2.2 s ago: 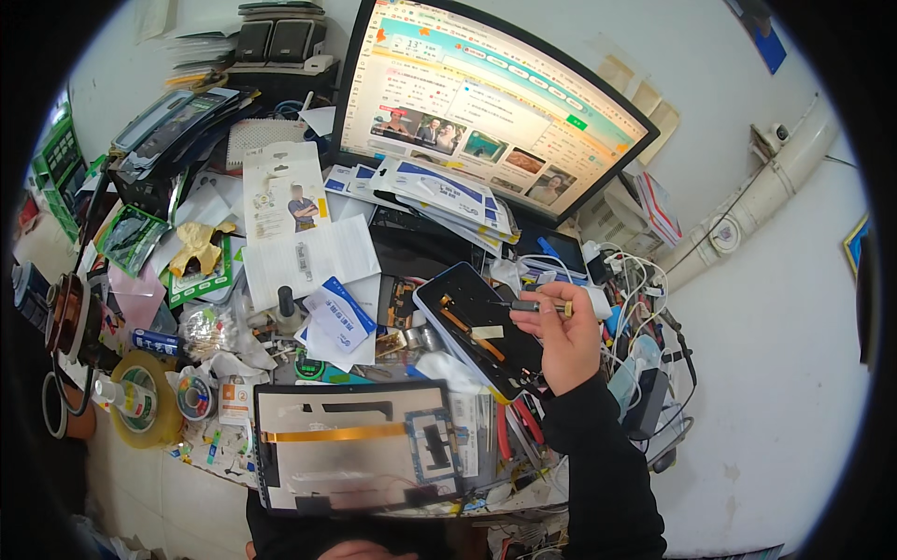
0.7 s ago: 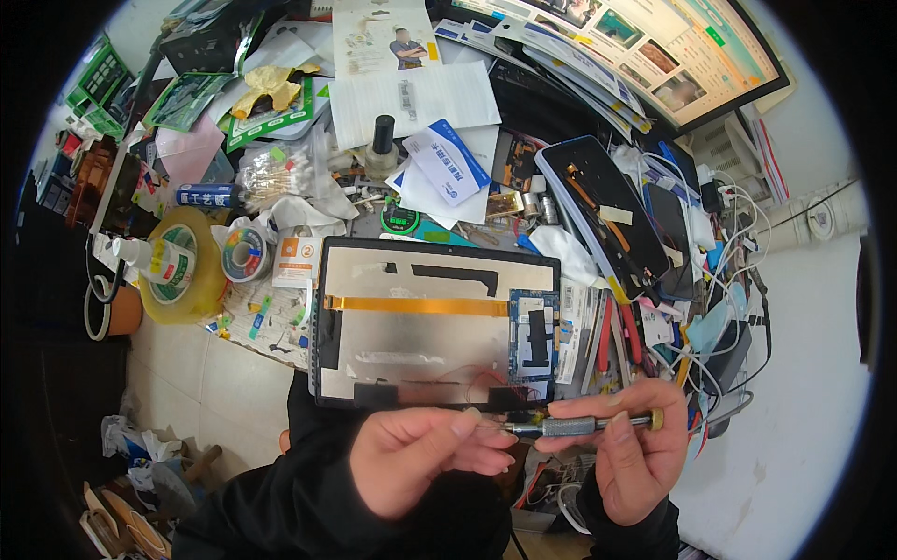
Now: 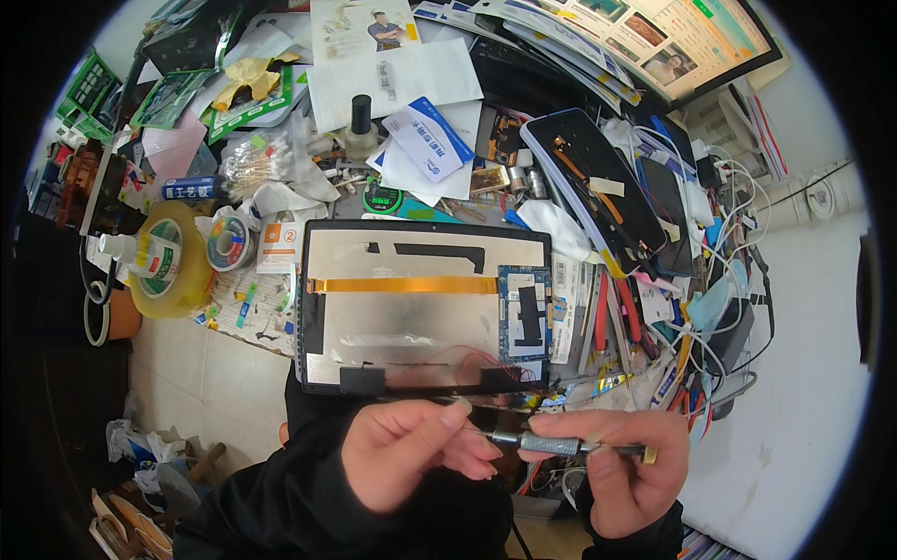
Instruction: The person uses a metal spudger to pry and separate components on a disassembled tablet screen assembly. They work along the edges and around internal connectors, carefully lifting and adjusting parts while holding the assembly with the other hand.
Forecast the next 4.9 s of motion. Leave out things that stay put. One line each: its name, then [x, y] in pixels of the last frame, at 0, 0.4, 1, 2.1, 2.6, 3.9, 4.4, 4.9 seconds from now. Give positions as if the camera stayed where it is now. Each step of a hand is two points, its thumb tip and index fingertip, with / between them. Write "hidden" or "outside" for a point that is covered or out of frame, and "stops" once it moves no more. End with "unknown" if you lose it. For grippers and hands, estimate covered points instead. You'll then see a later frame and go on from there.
metal precision screwdriver: [555, 444] [543, 478] [552, 474] [543, 478] [578, 427] [551, 407] stops
left hand: [447, 410]/[477, 437] [454, 430]/[485, 455] [465, 433]/[496, 456] [457, 426]/[501, 454] [463, 404]/[481, 419] [410, 402]/[432, 403] [385, 401]/[410, 400] [278, 369]/[383, 406]
right hand: [593, 449]/[610, 419] [572, 493]/[567, 490] [583, 496]/[581, 486] [571, 505]/[568, 494] [596, 438]/[607, 424] [565, 430]/[576, 410] [570, 427]/[598, 412] [576, 428]/[606, 425]

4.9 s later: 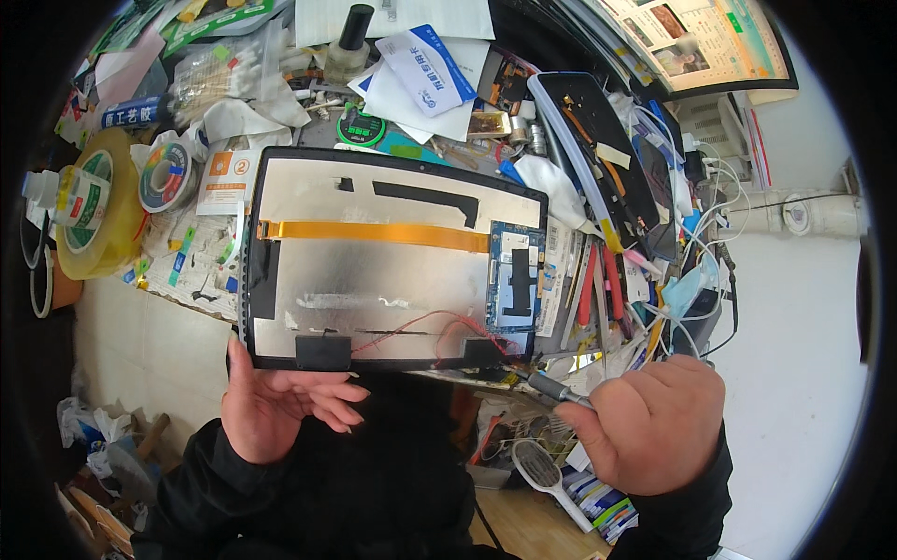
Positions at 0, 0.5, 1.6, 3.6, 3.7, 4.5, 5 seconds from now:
metal precision screwdriver: [549, 386] [550, 386] [648, 156] [521, 414] [518, 418] [518, 425] [493, 436]
left hand: [219, 337]/[343, 380] [223, 337]/[343, 379] [233, 329]/[339, 374] [391, 328]/[445, 357] [393, 335]/[440, 359] [393, 346]/[437, 362] [357, 390]/[400, 407]
right hand: [573, 410]/[609, 409] [579, 415]/[610, 413] [666, 165]/[652, 154] [570, 444]/[560, 429] [568, 447]/[553, 434] [568, 455]/[552, 437] [537, 461]/[527, 450]

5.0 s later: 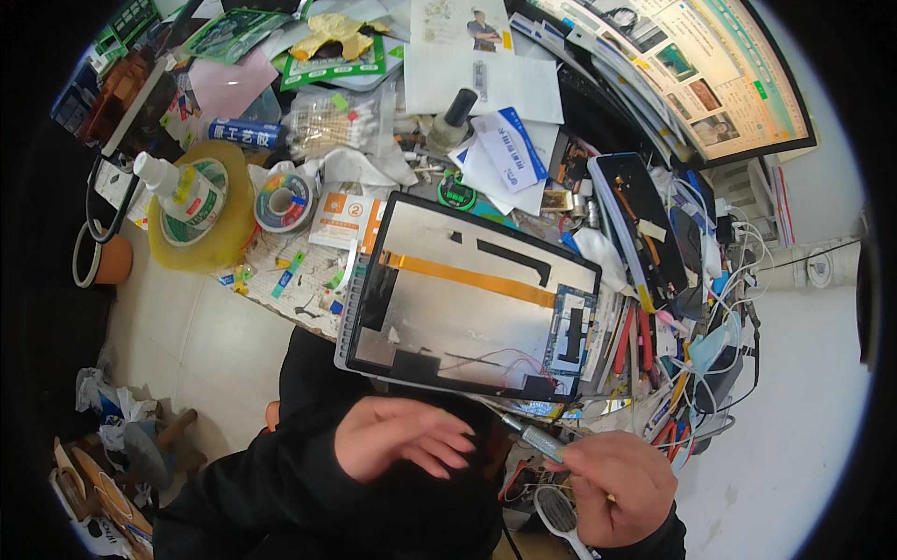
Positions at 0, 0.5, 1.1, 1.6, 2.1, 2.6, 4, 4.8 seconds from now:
metal precision screwdriver: [545, 444] [490, 423] [486, 417] [479, 417] [478, 417] [461, 407] stops
left hand: [428, 409]/[459, 427] [399, 366]/[415, 396] [399, 364]/[417, 400] [396, 363]/[424, 408] unknown
right hand: [576, 467]/[570, 454] [524, 450]/[512, 435] [518, 442]/[511, 427] [510, 452]/[494, 431] [510, 454]/[491, 432] [500, 441]/[493, 416] [484, 438]/[505, 431] [478, 438]/[521, 442]

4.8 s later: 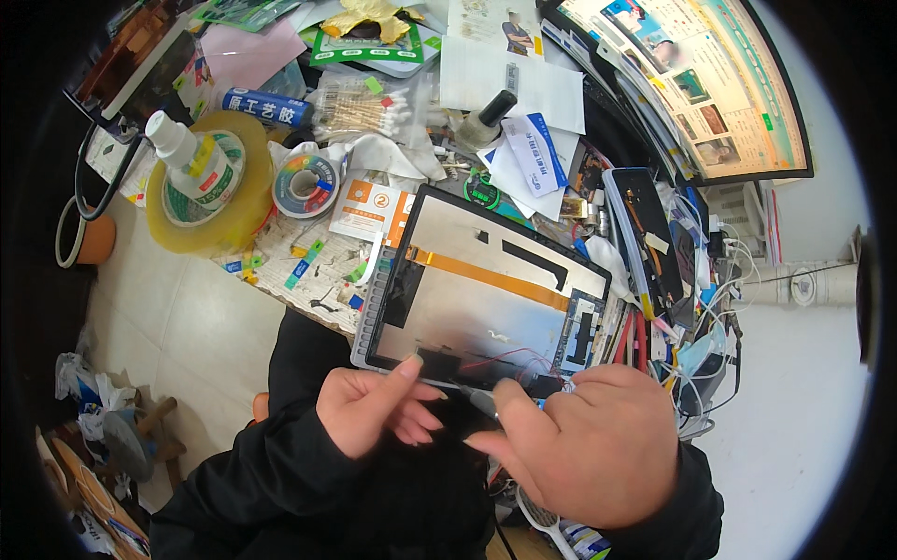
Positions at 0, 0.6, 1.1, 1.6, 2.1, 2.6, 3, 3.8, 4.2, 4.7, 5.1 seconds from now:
metal precision screwdriver: [485, 403] [682, 246] [673, 231] [684, 235] [538, 415] [528, 415] [514, 442] [473, 395] [467, 390] [446, 381] [440, 375]
left hand: [410, 362]/[432, 401] [385, 358]/[409, 394] [377, 365]/[401, 385] [392, 374]/[416, 388] [435, 356]/[480, 371] [439, 366]/[473, 384] [445, 410]/[466, 422] [361, 337]/[399, 382] [363, 339]/[396, 373] [368, 328]/[394, 367] [381, 323]/[396, 367]
right hand: [504, 436]/[549, 438] [687, 249]/[682, 236] [673, 231]/[666, 218] [689, 239]/[684, 225] [571, 430]/[565, 412] [556, 430]/[551, 417] [551, 453]/[546, 442] [513, 431]/[496, 401] [508, 430]/[486, 395] [481, 412]/[483, 386] [472, 401]/[504, 395]

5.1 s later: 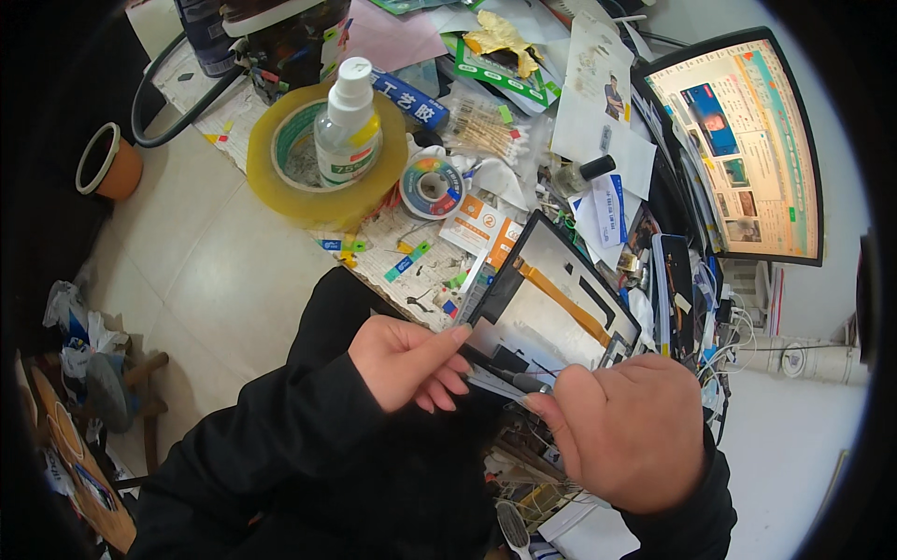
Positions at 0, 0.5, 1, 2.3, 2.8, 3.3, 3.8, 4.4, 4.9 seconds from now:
metal precision screwdriver: [530, 384] [526, 386] [525, 388] [527, 385] [532, 383] [525, 385] [528, 388] [527, 385] [662, 342]
left hand: [464, 330]/[462, 371] [463, 329]/[464, 369] [464, 328]/[464, 368] [463, 324]/[462, 366] [463, 322]/[460, 366] [460, 322]/[459, 367] [461, 325]/[458, 368] [453, 329]/[452, 369] [422, 320]/[424, 358]
right hand: [550, 409]/[585, 404] [545, 411]/[590, 417] [551, 417]/[587, 417] [557, 403]/[574, 405] [558, 404]/[584, 406] [541, 406]/[570, 413] [554, 408]/[572, 408] [537, 417]/[580, 417] [522, 415]/[541, 421]

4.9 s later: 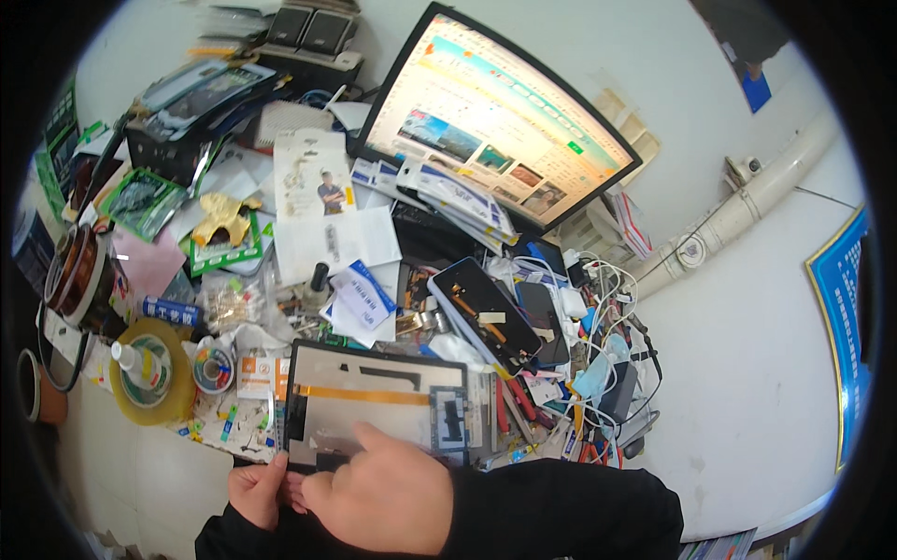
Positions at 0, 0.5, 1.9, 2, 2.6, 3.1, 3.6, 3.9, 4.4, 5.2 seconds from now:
metal precision screwdriver: [452, 379] [537, 302] [529, 313] [532, 311] [547, 402] [477, 480] [471, 481] [470, 481] [467, 481] [450, 475]
left hand: [275, 454]/[298, 479] [315, 516]/[313, 507] [308, 479]/[303, 469] [308, 480]/[303, 470] [316, 500]/[311, 489] [415, 521]/[427, 506] [425, 507]/[433, 485] [426, 506]/[432, 482] [426, 505]/[433, 481] [430, 502]/[443, 480]
right hand: [335, 499]/[351, 498] [554, 302]/[544, 298] [544, 311]/[535, 310] [547, 311]/[540, 309] [571, 407]/[562, 397] [498, 486]/[491, 476] [490, 486]/[486, 475] [489, 486]/[485, 475] [488, 487]/[480, 475] [469, 487]/[499, 478]

